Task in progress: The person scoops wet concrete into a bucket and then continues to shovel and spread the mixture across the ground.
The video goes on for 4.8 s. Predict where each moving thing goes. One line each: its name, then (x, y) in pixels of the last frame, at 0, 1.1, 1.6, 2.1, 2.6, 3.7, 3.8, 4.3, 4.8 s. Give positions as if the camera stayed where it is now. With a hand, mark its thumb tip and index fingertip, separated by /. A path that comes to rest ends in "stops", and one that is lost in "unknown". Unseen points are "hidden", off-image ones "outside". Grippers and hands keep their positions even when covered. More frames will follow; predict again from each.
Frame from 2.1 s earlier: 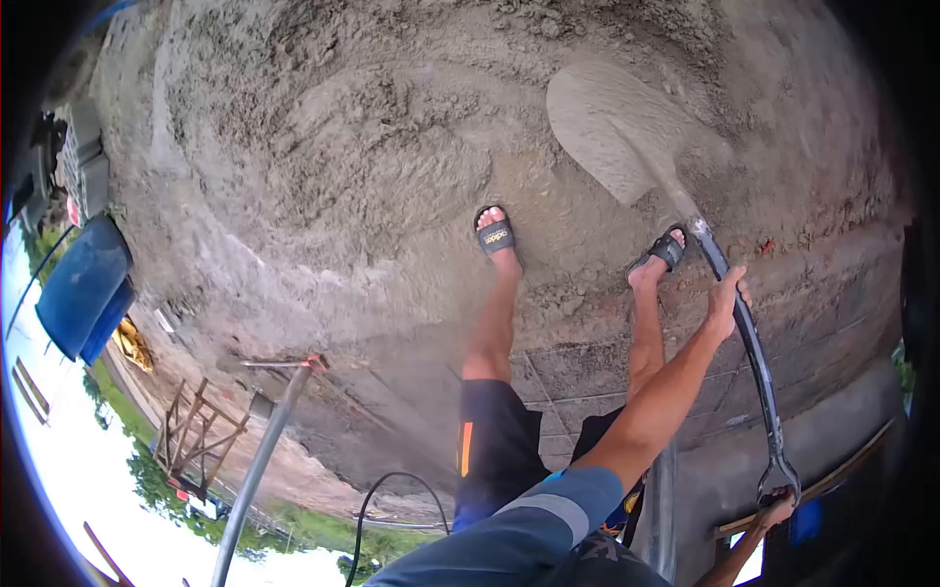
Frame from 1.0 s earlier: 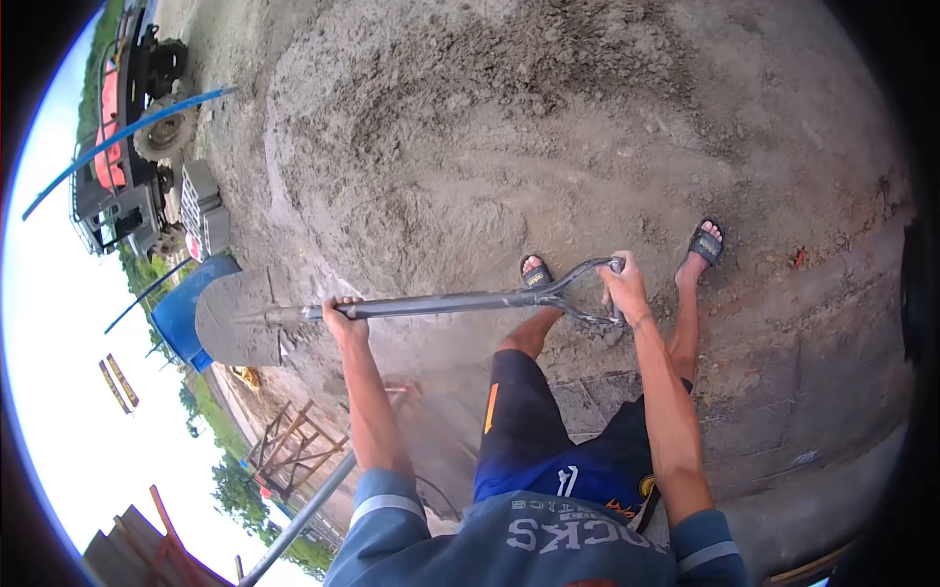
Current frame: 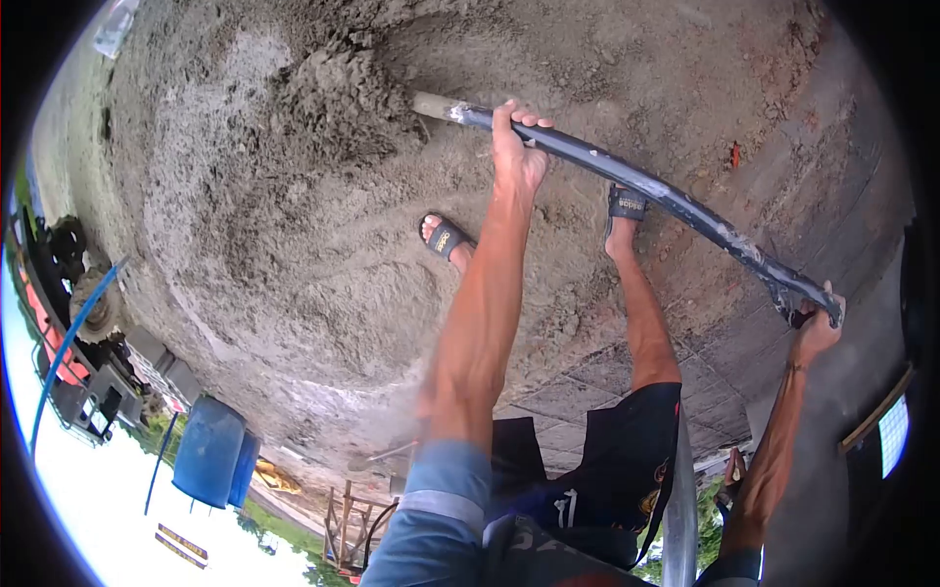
shovel with black D-grip handle: (566, 145) (325, 255) (349, 310) (447, 227) (311, 379) (364, 361) (354, 372) (456, 282) (341, 304)
left hand: (511, 101)/(511, 115) (280, 221)/(282, 233) (320, 279)/(332, 288) (422, 205)/(427, 211) (280, 356)/(289, 361) (325, 358)/(329, 361) (314, 370)/(318, 372) (423, 273)/(433, 280) (321, 284)/(326, 288)
right hand: (826, 285)/(818, 300) (585, 259)/(586, 273) (751, 422)/(749, 429) (745, 309)/(743, 324) (440, 412)/(441, 413) (543, 291)/(556, 292) (535, 285)/(550, 277) (780, 403)/(770, 420) (542, 312)/(545, 318)

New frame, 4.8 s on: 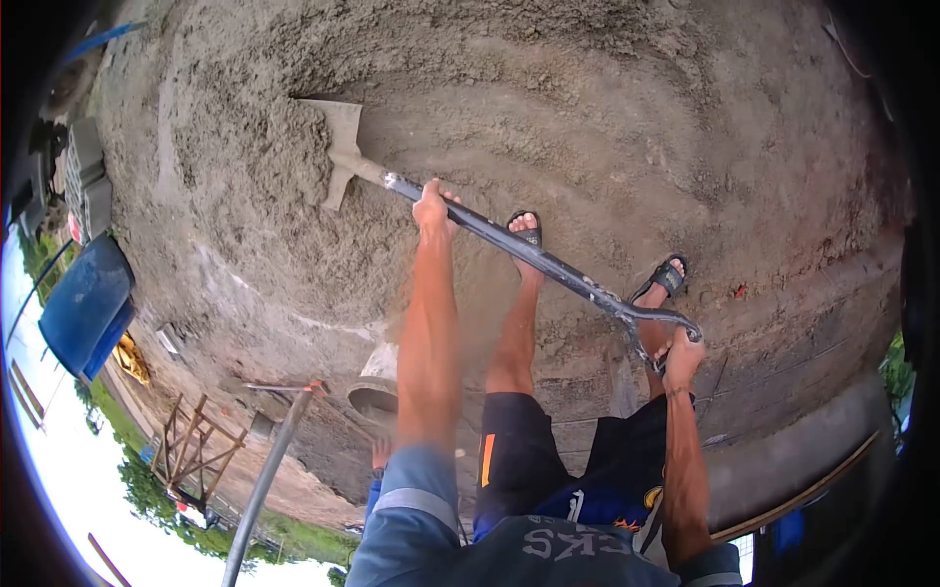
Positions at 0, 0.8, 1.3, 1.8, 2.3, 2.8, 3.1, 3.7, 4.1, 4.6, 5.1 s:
shovel with black D-grip handle: (467, 219) (728, 248) (720, 166) (740, 194) (740, 138) (697, 152) (715, 189) (559, 169) (434, 244) (594, 228) (569, 226)
left hand: (434, 180)/(434, 189) (743, 228)/(740, 239) (731, 141)/(727, 144) (702, 133)/(699, 143) (756, 120)/(753, 122) (576, 67)/(571, 77) (711, 157)/(705, 162) (532, 132)/(532, 139) (390, 211)/(393, 216) (581, 174)/(584, 193) (537, 184)/(536, 193)
right hand: (673, 332)/(672, 337) (793, 411)/(790, 417) (800, 354)/(797, 357) (792, 361)/(791, 367) (777, 351)/(772, 354) (800, 280)/(797, 288) (782, 368)/(782, 371) (754, 306)/(748, 320) (669, 324)/(678, 328) (799, 352)/(797, 364) (765, 334)/(761, 344)

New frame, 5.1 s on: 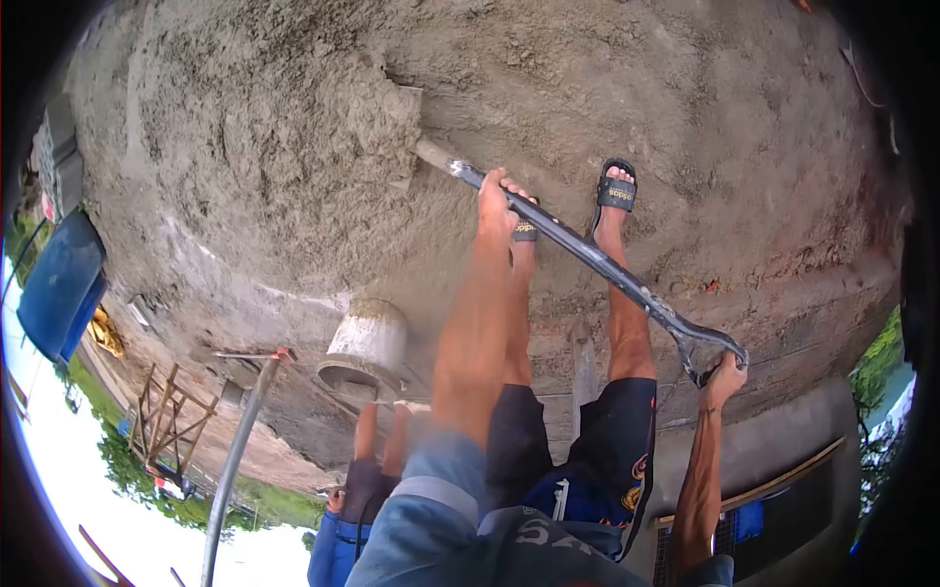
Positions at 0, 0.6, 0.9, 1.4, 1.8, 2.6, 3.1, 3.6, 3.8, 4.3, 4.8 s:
shovel with black D-grip handle: (536, 217) (397, 262) (569, 277) (506, 135) (537, 129) (742, 265) (514, 177) (576, 310) (570, 359) (324, 523) (292, 550)
left hand: (506, 170)/(505, 179) (360, 247)/(363, 250) (567, 242)/(566, 253) (474, 88)/(476, 100) (419, 50)/(417, 66) (757, 249)/(757, 259) (482, 139)/(482, 145) (539, 285)/(544, 289) (511, 352)/(517, 358) (335, 429)/(340, 437) (321, 457)/(323, 455)
right hand: (731, 347)/(726, 356) (664, 294)/(671, 296) (745, 403)/(740, 413) (731, 309)/(726, 320) (760, 308)/(760, 314) (799, 476)/(794, 474) (712, 296)/(710, 301) (796, 407)/(791, 411) (826, 433)/(819, 435) outside outside

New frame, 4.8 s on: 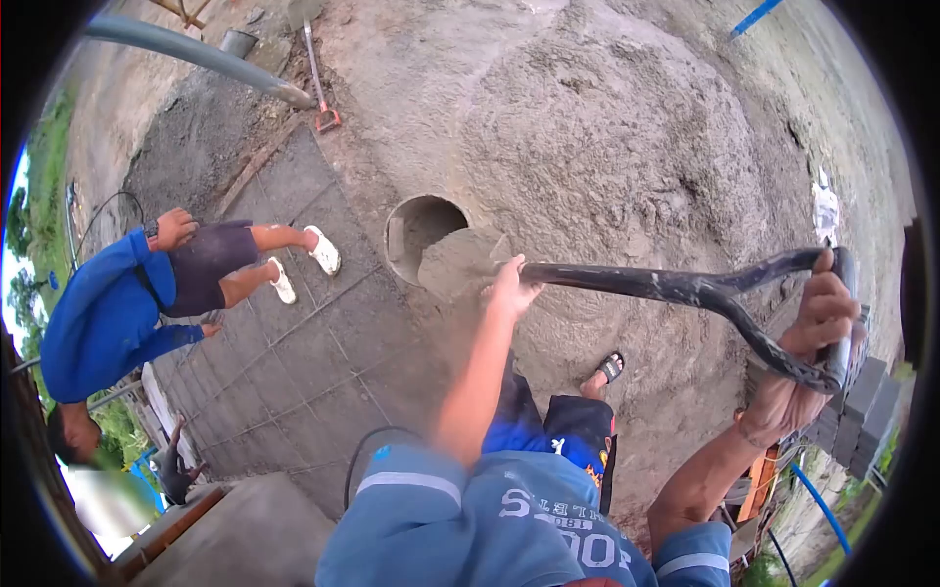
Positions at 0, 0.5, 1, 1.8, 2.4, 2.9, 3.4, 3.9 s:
shovel with black D-grip handle: (595, 277) (650, 351) (644, 434) (620, 357) (641, 355) (437, 224) (679, 335) (663, 360)
left hand: (520, 255)/(529, 260) (657, 333)/(638, 321) (667, 430)/(662, 435) (632, 341)/(631, 343) (641, 327)/(639, 335) (448, 227)/(449, 229) (682, 318)/(668, 322) (667, 345)/(663, 349)
right hand: (857, 327)/(827, 246) (665, 487)/(661, 480) (658, 559)/(651, 561) (652, 464)/(646, 468) (767, 469)/(756, 480) (427, 94)/(415, 87) (809, 456)/(804, 437) (697, 479)/(691, 477)

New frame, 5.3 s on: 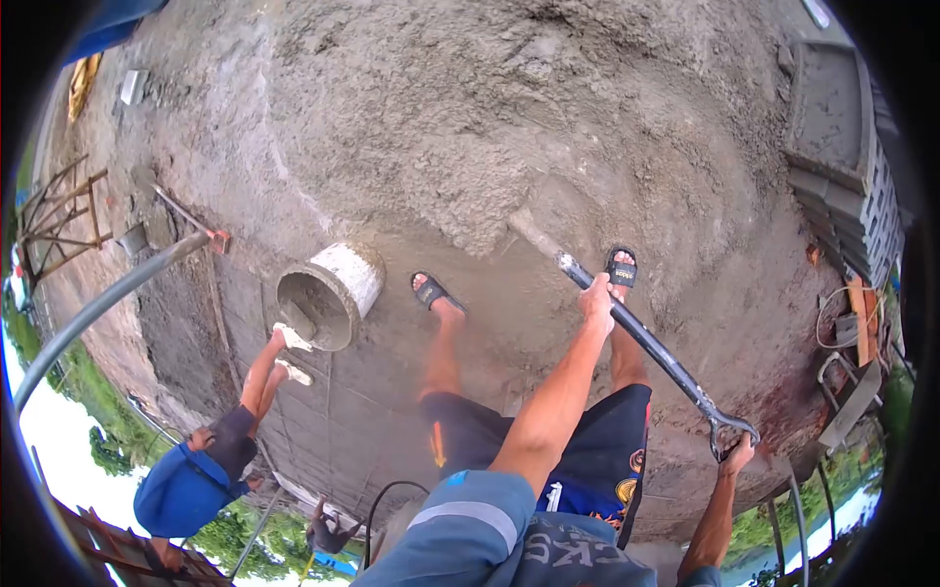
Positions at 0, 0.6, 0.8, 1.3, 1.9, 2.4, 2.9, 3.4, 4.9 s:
shovel with black D-grip handle: (611, 304) (285, 416) (210, 435) (209, 444) (623, 337) (688, 229) (537, 522) (291, 312) (289, 212)
left hand: (605, 272)/(606, 283) (319, 330)/(324, 341) (277, 338)/(278, 343) (261, 361)/(271, 363) (630, 363)/(613, 343) (525, 392)/(519, 375) (481, 433)/(489, 425) outside unknown

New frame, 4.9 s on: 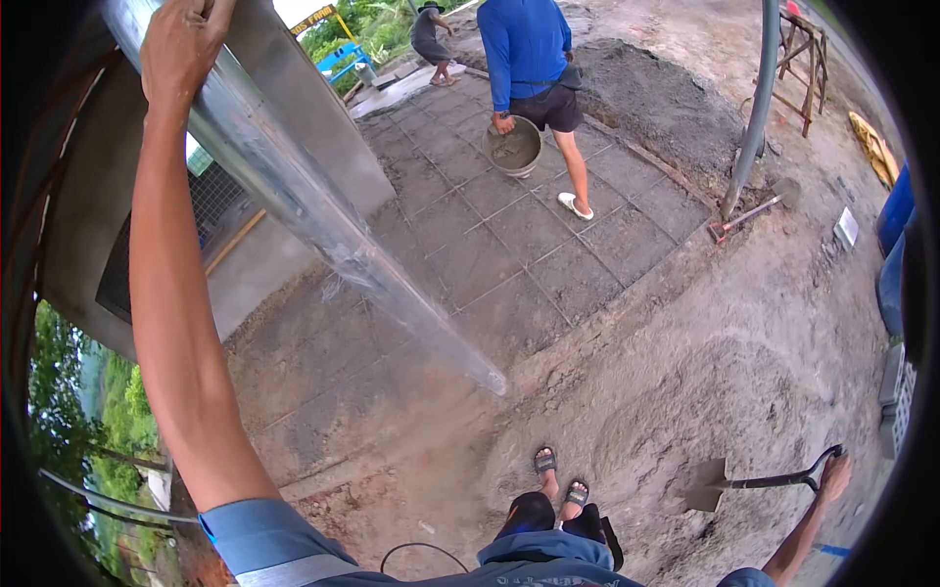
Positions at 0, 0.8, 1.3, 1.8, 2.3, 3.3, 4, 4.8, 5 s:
shovel with black D-grip handle: (756, 483) (755, 495) (753, 502) (764, 511) (772, 507) (752, 503) (752, 509) (757, 502) (765, 507)
left hand: outside/(205, 8) outside/(211, 7) outside outside outside outside/(205, 9) outside/(203, 9) outside outside/(264, 23)
right hand: (834, 457)/(844, 455) (833, 484)/(844, 479) (828, 504)/(841, 500) (814, 531)/(819, 530) (824, 507)/(828, 508) (826, 497)/(838, 493) (823, 507)/(833, 506) (818, 502)/(825, 507) (803, 516)/(808, 521)

